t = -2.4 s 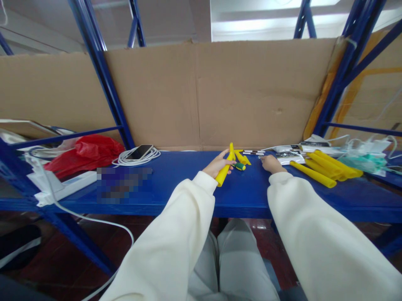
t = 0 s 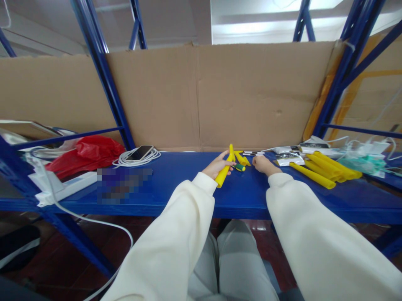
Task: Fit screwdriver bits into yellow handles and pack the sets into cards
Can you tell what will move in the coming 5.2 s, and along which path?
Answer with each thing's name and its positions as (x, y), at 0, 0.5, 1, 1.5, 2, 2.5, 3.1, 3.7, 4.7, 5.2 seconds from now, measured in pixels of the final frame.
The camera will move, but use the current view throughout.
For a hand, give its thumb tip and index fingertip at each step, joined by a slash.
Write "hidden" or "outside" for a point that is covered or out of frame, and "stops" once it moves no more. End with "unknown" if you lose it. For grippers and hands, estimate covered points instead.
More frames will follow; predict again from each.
green and yellow screwdriver: (239, 167) (239, 167) (239, 167) (239, 167) (239, 167) (238, 167) (240, 155) (247, 148) stops
left hand: (235, 164)/(230, 150) (236, 164)/(231, 151) (238, 166)/(235, 152) (238, 166)/(236, 153) (237, 166)/(236, 152) (231, 162)/(226, 149) (228, 161)/(220, 151) (225, 164)/(224, 154) stops
right hand: (256, 164)/(252, 165) (249, 157)/(246, 157) (237, 153)/(240, 150) (237, 153)/(241, 150) (236, 152)/(241, 150) (236, 162)/(238, 160) (243, 151)/(245, 153) (256, 139)/(256, 145) stops

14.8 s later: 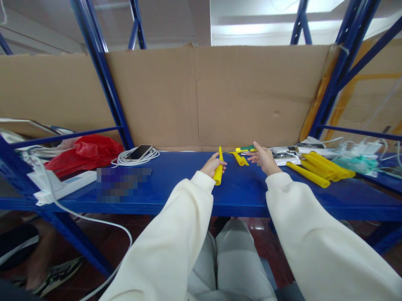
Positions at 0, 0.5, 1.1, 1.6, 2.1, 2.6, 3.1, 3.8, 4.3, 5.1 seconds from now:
yellow T-shaped scraper handle: (220, 168) (217, 166) (219, 166) (221, 166) (222, 168) (222, 168) (219, 166) (207, 156) (206, 155) (218, 158)
green and yellow screwdriver: (243, 150) (239, 160) (236, 165) stops
black and white packaging card: hidden hidden hidden hidden hidden (260, 152) (246, 143) (231, 149) (229, 154) (227, 156)
left hand: (225, 164)/(219, 152) (221, 161)/(213, 150) (222, 161)/(213, 153) (221, 161)/(214, 153) (222, 162)/(216, 155) (223, 162)/(218, 155) (219, 160)/(216, 153) (205, 150)/(198, 148) (201, 147)/(193, 148) (215, 152)/(210, 151)
right hand: (253, 141)/(255, 148) (243, 151)/(245, 155) (245, 159)/(247, 163) (260, 158)/(256, 155) (252, 154)/(254, 151) (254, 149)/(259, 146) (246, 145)/(252, 145) (234, 153)/(238, 149) (231, 157)/(233, 150) (230, 159)/(233, 156)

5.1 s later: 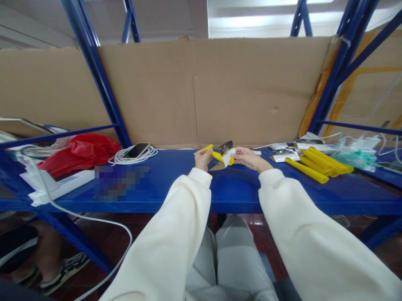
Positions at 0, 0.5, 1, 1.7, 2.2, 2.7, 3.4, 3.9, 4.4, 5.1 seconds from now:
yellow T-shaped scraper handle: (217, 156) (215, 156) (230, 161) (230, 169) (233, 165) (226, 168) (230, 167) (241, 166) (284, 158) (295, 162)
black and white packaging card: (225, 153) (227, 152) (224, 150) (227, 148) (233, 143) (230, 147) (222, 149) (224, 147) (267, 139) (277, 145)
left hand: (214, 149)/(209, 148) (210, 149)/(204, 147) (213, 146)/(214, 145) (216, 139)/(224, 145) (218, 149)/(218, 152) (228, 156)/(227, 147) (229, 159)/(224, 145) (230, 161)/(226, 145) (227, 160)/(225, 147) (225, 160)/(225, 150)
right hand: (228, 156)/(231, 153) (230, 155)/(237, 153) (229, 152)/(238, 152) (232, 149)/(242, 151) (237, 143)/(248, 148) (233, 148)/(240, 146) (229, 153)/(232, 150) (230, 161)/(227, 156) (274, 152)/(264, 148) unknown

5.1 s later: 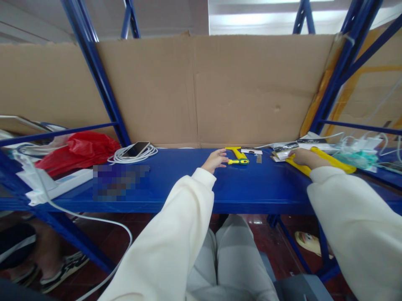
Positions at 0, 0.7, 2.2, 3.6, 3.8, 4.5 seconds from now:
yellow T-shaped scraper handle: (300, 162) (311, 165) stops
black and white packaging card: (281, 144) (291, 151) stops
yellow T-shaped scraper handle: (238, 153) (239, 152) (229, 154) (234, 159) stops
left hand: (227, 159)/(228, 149) (225, 156)/(226, 152) (228, 158)/(228, 152) (226, 167)/(232, 158) stops

